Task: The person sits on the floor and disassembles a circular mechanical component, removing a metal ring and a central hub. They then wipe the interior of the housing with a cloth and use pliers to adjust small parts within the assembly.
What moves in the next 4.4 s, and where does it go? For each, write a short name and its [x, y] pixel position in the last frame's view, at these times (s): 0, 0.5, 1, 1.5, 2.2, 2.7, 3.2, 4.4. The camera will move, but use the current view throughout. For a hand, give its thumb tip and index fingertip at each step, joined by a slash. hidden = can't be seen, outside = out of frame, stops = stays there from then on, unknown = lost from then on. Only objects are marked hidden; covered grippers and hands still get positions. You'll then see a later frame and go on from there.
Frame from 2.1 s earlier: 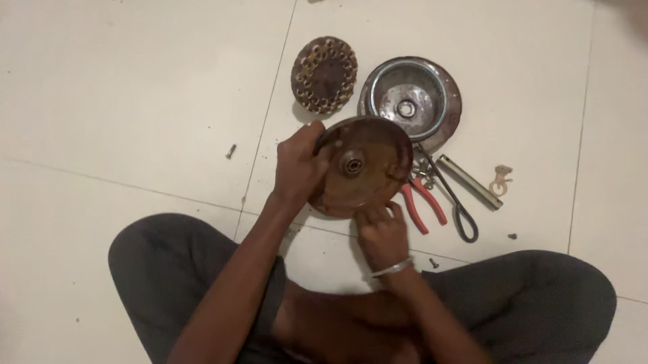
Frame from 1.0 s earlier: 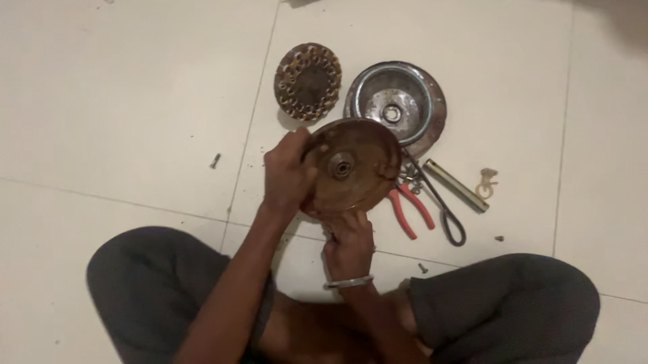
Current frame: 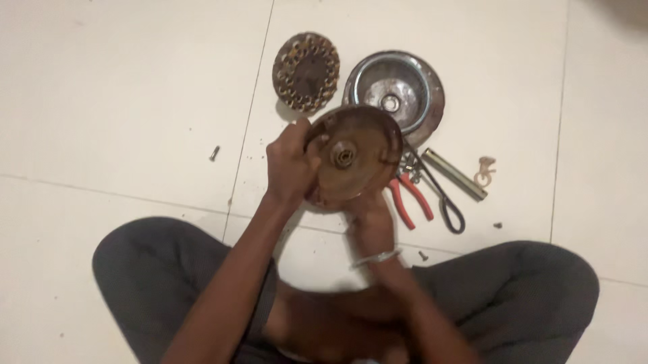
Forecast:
round maroon fan motor cover with central bearing: [349, 158] [347, 155] [335, 160] [328, 173] [335, 175] [339, 175] stops
left hand: [318, 135]/[311, 131] [321, 136]/[310, 107] [330, 129]/[329, 97] [310, 143]/[302, 126] [318, 143]/[313, 130] [322, 144]/[316, 132] [319, 144]/[314, 132] [314, 145]/[304, 141]
right hand: [360, 215]/[344, 201] [352, 219]/[340, 203] [376, 199]/[369, 187] [352, 189]/[354, 173] [360, 234]/[345, 216] [352, 236]/[338, 215] [340, 226]/[331, 214] [332, 226]/[326, 216]

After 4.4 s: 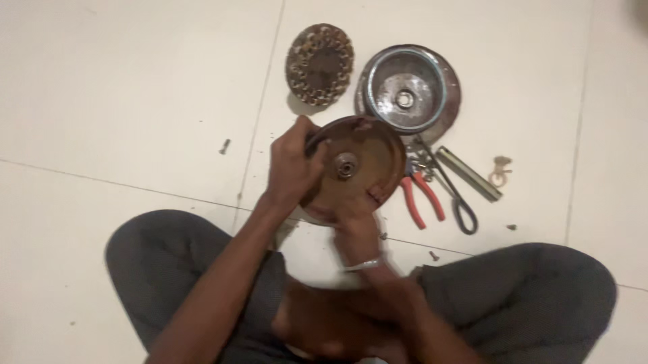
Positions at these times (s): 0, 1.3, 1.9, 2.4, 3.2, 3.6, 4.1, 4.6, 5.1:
round maroon fan motor cover with central bearing: [351, 170] [359, 165] [359, 165] [354, 163] [342, 161] [345, 161] [348, 160] [338, 160] [337, 162]
left hand: [324, 141]/[315, 137] [332, 136]/[325, 132] [333, 138]/[323, 135] [327, 136]/[313, 122] [328, 131]/[317, 116] [326, 133]/[310, 129] [323, 136]/[311, 134] [310, 138]/[292, 142] [311, 137]/[286, 148]
right hand: [340, 224]/[335, 214] [329, 220]/[324, 205] [352, 226]/[344, 211] [339, 224]/[332, 214] [364, 209]/[348, 190] [329, 213]/[323, 195] [320, 209]/[317, 196] [317, 206]/[312, 195] [374, 164]/[372, 153]

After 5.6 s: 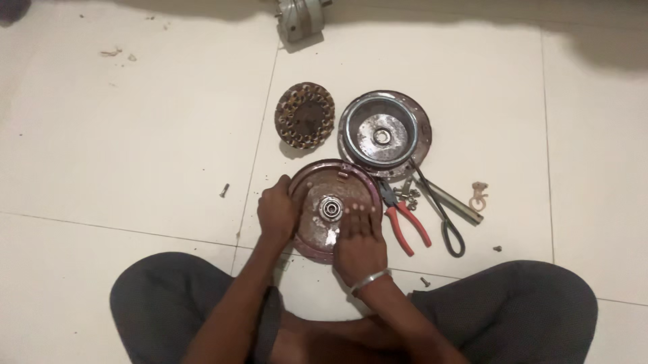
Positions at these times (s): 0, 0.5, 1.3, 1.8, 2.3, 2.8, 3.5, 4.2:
small brown scrubbing cloth: [354, 205] [356, 185] [360, 200] [359, 198] [361, 201] [357, 203] [354, 183] [343, 232]
left hand: [308, 184]/[293, 193] [309, 183]/[296, 191] [312, 180]/[297, 188] stops
right hand: [344, 231]/[351, 202] [346, 224]/[353, 194] [346, 222]/[353, 209] [349, 232]/[352, 203] [348, 234]/[352, 205] [344, 235]/[348, 207] [355, 182]/[363, 186] [327, 248]/[328, 237]

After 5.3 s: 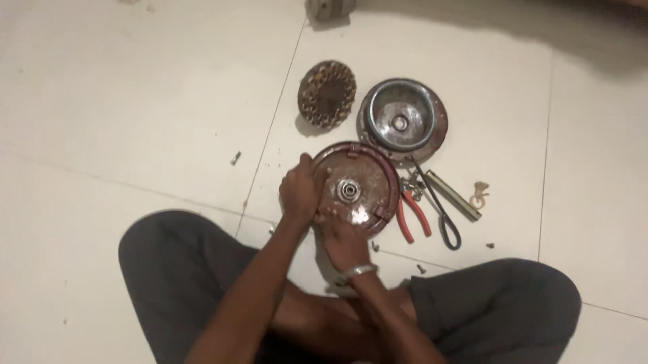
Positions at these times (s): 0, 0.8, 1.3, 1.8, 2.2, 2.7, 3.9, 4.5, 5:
round maroon fan motor cover with central bearing: [351, 190] [348, 191] [349, 188] [337, 195] [338, 196] [341, 198] [345, 189] stops
small brown scrubbing cloth: hidden hidden [336, 214] [359, 205] [364, 195] hidden [332, 223] stops
left hand: [327, 170]/[311, 167] [323, 173]/[309, 170] [318, 174]/[302, 169] [319, 168]/[306, 155] [326, 168]/[306, 164] stops
right hand: [328, 221]/[329, 221] [332, 222]/[346, 204] [334, 229]/[336, 212] [371, 220]/[365, 219] [368, 214]/[364, 205] [371, 206]/[372, 198] [337, 234]/[325, 217] [338, 231]/[322, 216] [335, 227]/[326, 221]

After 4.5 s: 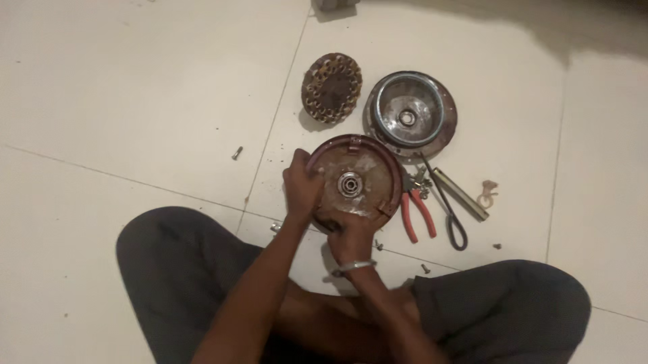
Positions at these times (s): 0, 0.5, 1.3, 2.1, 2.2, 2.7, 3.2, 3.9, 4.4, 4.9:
round maroon fan motor cover with central bearing: [351, 184] [353, 186] [356, 184] [357, 184] [357, 183] [357, 181] [358, 183] [361, 191] stops
small brown scrubbing cloth: [332, 218] [330, 220] [335, 219] [367, 205] [362, 206] [375, 201] [344, 212] hidden hidden hidden
left hand: [318, 170]/[310, 161] [321, 174]/[311, 164] [323, 170]/[312, 164] [324, 176]/[313, 165] [324, 171]/[312, 164] [324, 174]/[312, 167] [323, 172]/[312, 166] [329, 167]/[322, 160] [322, 156]/[321, 160] [317, 157]/[319, 172]
right hand: [341, 230]/[325, 216] [337, 227]/[328, 220] [344, 226]/[336, 213] [365, 219]/[361, 212] [355, 215]/[351, 208] [360, 218]/[361, 205] [340, 215]/[350, 203] [373, 172]/[377, 166] [334, 176]/[329, 170] [335, 171]/[331, 168]

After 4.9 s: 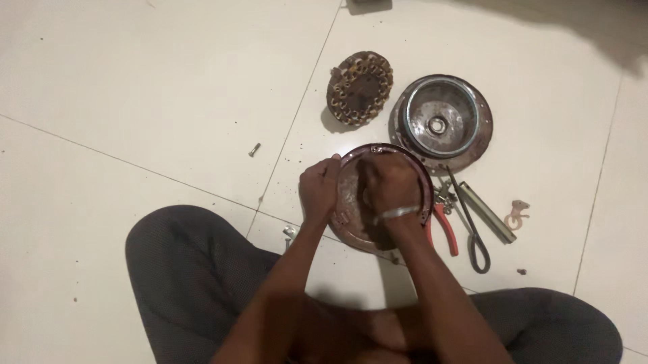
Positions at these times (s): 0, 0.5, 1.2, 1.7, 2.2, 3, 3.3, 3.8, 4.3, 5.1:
round maroon fan motor cover with central bearing: [381, 197] [381, 196] [381, 195] [379, 195] [380, 190] [380, 187] [379, 189] [374, 179] [381, 185] [379, 186]
small brown scrubbing cloth: hidden hidden [361, 168] [349, 186] [354, 166] [358, 166] [356, 174] [350, 163] [355, 164] [395, 158]
left hand: [336, 157]/[336, 173] [337, 157]/[336, 173] [335, 159]/[338, 173] [331, 158]/[333, 177] [329, 158]/[334, 170] [329, 157]/[332, 166] [330, 155]/[331, 170] [326, 153]/[329, 160] [333, 153]/[332, 164] [347, 162]/[334, 165]
right hand: [353, 175]/[349, 172] [352, 183]/[351, 178] [345, 198]/[347, 170] [335, 211]/[335, 187] [340, 199]/[344, 164] [339, 213]/[343, 171] [345, 219]/[338, 193] [335, 209]/[340, 182] [355, 175]/[353, 164] [399, 178]/[392, 155]

